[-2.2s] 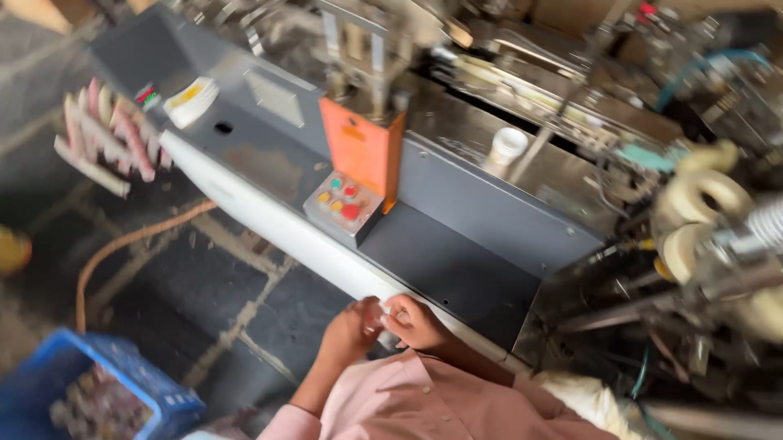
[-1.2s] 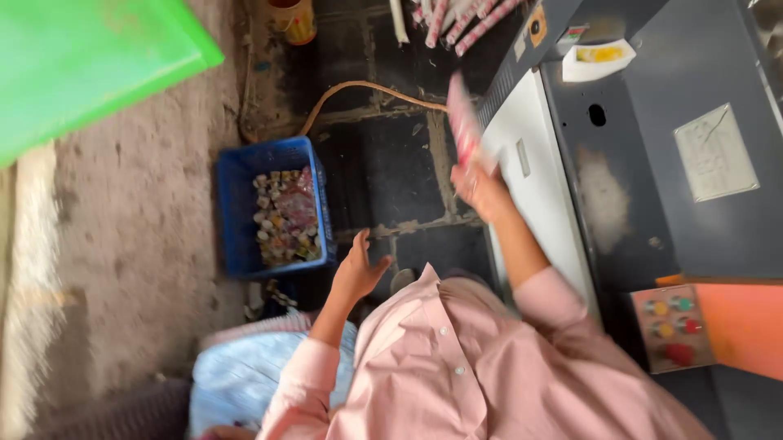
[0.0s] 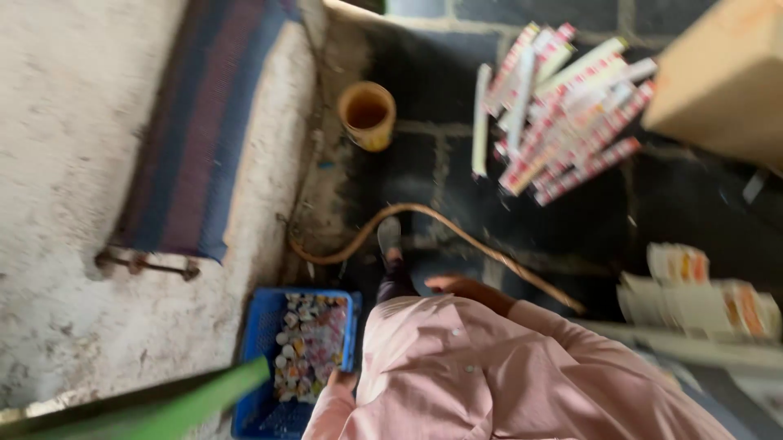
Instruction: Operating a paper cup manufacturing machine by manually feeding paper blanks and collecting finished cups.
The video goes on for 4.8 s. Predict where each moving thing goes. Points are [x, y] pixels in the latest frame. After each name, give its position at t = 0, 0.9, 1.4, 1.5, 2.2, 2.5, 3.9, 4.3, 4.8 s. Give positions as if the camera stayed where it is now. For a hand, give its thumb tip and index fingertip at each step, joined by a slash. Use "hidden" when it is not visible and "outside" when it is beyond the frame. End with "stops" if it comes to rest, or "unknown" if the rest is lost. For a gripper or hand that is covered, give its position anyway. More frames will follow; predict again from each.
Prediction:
blue and maroon striped cloth: [202, 128] [189, 303] [188, 297] [178, 299] [133, 307] [133, 235] hidden hidden hidden
stack of white paper cup blanks: hidden hidden hidden hidden [166, 96] [177, 100] [463, 381] [507, 373] outside
left hand: [365, 359]/[361, 349] [186, 137]/[181, 142] [170, 136]/[175, 139] [152, 114]/[159, 117] [144, 197]/[110, 208] [201, 135]/[161, 122] [366, 209]/[370, 182] [473, 361]/[517, 331] outside
right hand: [442, 241]/[440, 242] [365, 158]/[372, 164] [298, 149]/[300, 152] [293, 149]/[296, 155] [195, 112]/[177, 65] [205, 127]/[186, 72] [468, 213]/[528, 219] [485, 375]/[535, 405] outside

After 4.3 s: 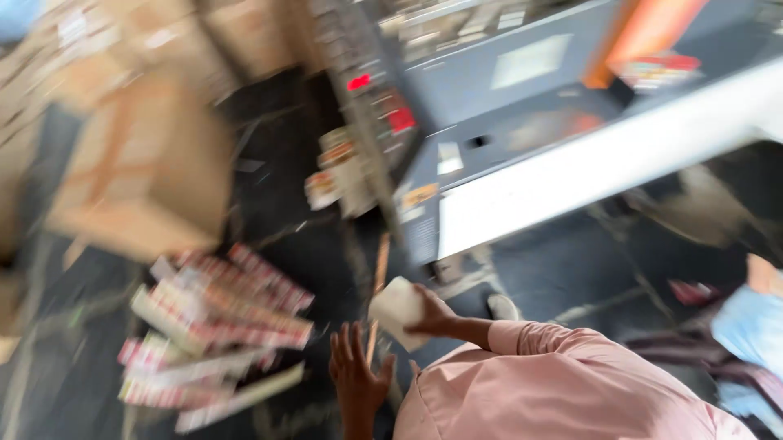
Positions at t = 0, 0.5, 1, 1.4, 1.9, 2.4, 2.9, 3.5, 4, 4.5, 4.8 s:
stack of white paper cup blanks: [398, 312] [559, 286] [589, 175] [561, 170] [590, 145] [590, 130] [577, 153] [571, 145] [589, 123] [607, 101] [607, 101]
left hand: [388, 351]/[348, 324] [528, 299]/[537, 254] [558, 211]/[557, 162] [545, 206]/[524, 170] [572, 185]/[550, 137] [573, 191]/[536, 150] [550, 201]/[545, 155] [544, 182]/[528, 158] [554, 161]/[544, 133] [587, 105]/[581, 74] [578, 88]/[580, 74]
right hand: [406, 330]/[414, 283] [554, 314]/[540, 274] [565, 219]/[568, 165] [597, 204]/[589, 158] [577, 212]/[567, 166] [583, 174]/[564, 119] [579, 194]/[562, 161] [554, 175]/[551, 150] [569, 164]/[561, 149] [615, 93]/[601, 65] [616, 82]/[603, 58]

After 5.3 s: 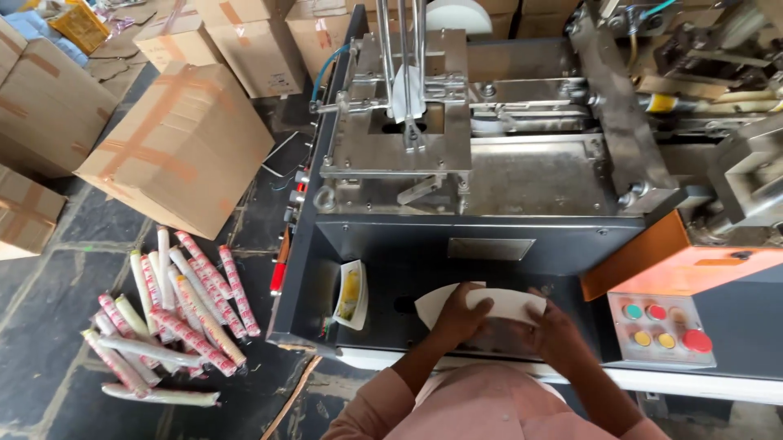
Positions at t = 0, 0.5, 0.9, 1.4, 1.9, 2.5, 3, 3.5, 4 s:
stack of white paper cup blanks: [434, 303] [465, 301] [449, 304] [462, 311] [462, 311] [462, 311] [473, 312] [454, 319] [454, 319]
small stack of white paper cup blanks: [505, 304] [508, 282] [522, 285] [522, 285] [522, 285] [521, 292] stops
left hand: [491, 301]/[484, 290] [454, 288]/[455, 252] [448, 324]/[438, 282] [503, 245]/[515, 208] [517, 244]/[524, 218] [524, 294]/[497, 269] [466, 336]/[453, 287] [512, 259]/[519, 222] [512, 244]/[518, 228]
right hand: [520, 315]/[529, 287] [521, 292]/[524, 273] [458, 316]/[446, 302] [545, 248]/[531, 207] [562, 256]/[551, 225] [548, 300]/[555, 281] [485, 318]/[483, 309] [540, 261]/[533, 232] [555, 257]/[544, 228]

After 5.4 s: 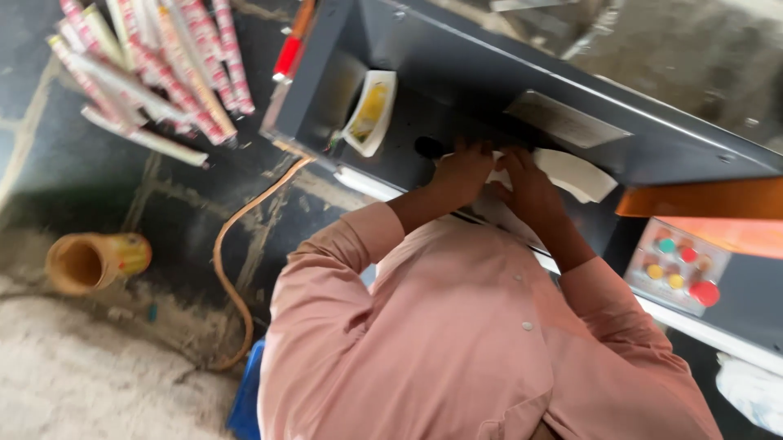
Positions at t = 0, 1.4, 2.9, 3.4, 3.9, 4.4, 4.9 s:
small stack of white paper cup blanks: [575, 175] [575, 175] [575, 175] [575, 175] [557, 182] [559, 186] [555, 219]
left hand: [478, 175]/[483, 150] [538, 216]/[538, 197] [604, 139]/[644, 102] [532, 200]/[529, 191] [540, 185]/[528, 154] [545, 192]/[519, 190] [541, 212]/[578, 185]
right hand: [498, 186]/[502, 166] [559, 227]/[575, 209] [650, 161]/[676, 106] [562, 232]/[590, 199] [582, 197]/[623, 180] [594, 197]/[601, 189] [569, 237]/[605, 206]

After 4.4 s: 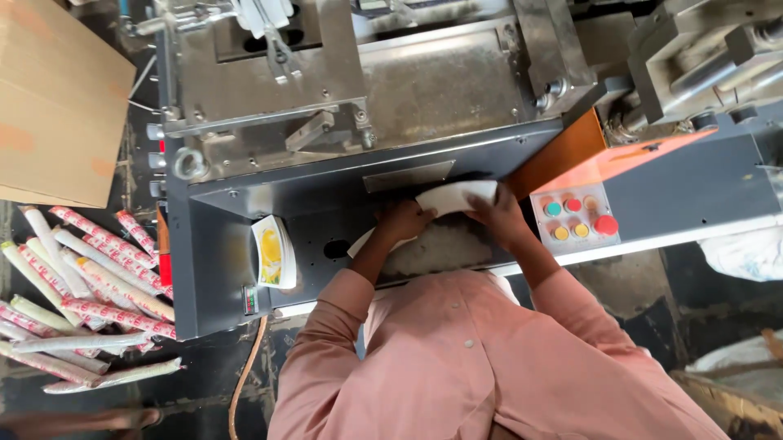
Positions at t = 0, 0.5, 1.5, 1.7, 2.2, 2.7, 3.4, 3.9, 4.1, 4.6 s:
stack of white paper cup blanks: [361, 244] [361, 244] [361, 244] [361, 244] [361, 244] [361, 244] [361, 244] [407, 228] [412, 230] [414, 244]
small stack of white paper cup blanks: [456, 196] [470, 224] [467, 233] [460, 241] [450, 125] outside outside stops
left hand: [436, 215]/[419, 223] [442, 232]/[452, 197] [456, 258]/[441, 209] [453, 267]/[435, 216] [418, 189]/[404, 145] outside [206, 46]/[200, 42] [411, 248]/[397, 206] [415, 251]/[396, 218] [404, 258]/[399, 221]
right hand: [472, 197]/[477, 186] [478, 238]/[484, 199] [474, 249]/[488, 198] [465, 256]/[467, 213] [469, 251]/[485, 215] [468, 251]/[479, 226] [477, 239]/[479, 226] [431, 254]/[419, 205] [429, 233]/[421, 219] [427, 245]/[420, 241]

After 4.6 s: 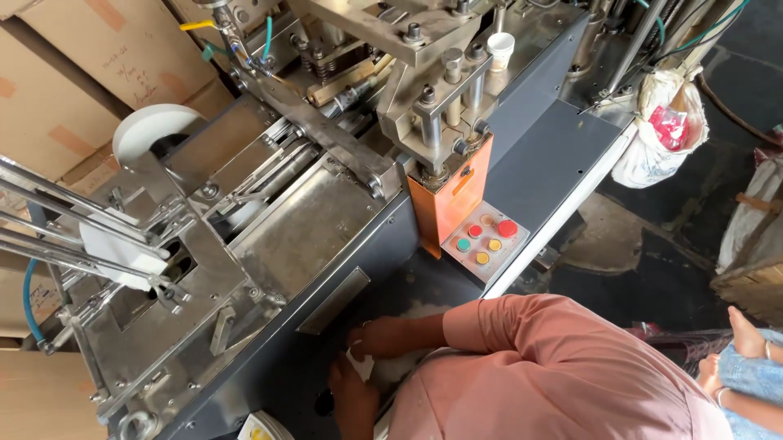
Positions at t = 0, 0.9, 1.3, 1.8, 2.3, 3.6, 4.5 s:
stack of white paper cup blanks: [361, 364] [326, 384] [326, 384] [326, 384] [331, 386] [313, 416] [337, 363]
thin stack of white paper cup blanks: hidden [325, 262] [347, 319] [349, 310] [361, 318] stops
left hand: [360, 382]/[338, 353] [332, 285]/[314, 253] [367, 320]/[340, 300] [358, 316]/[325, 307] [349, 396]/[326, 369] [358, 331]/[331, 308] [366, 386]/[327, 353]
right hand: [371, 358]/[362, 359] [353, 263]/[332, 239] [389, 309]/[365, 288] [379, 304]/[368, 286] [352, 379]/[339, 376] [391, 309]/[360, 296] [362, 375]/[343, 365]

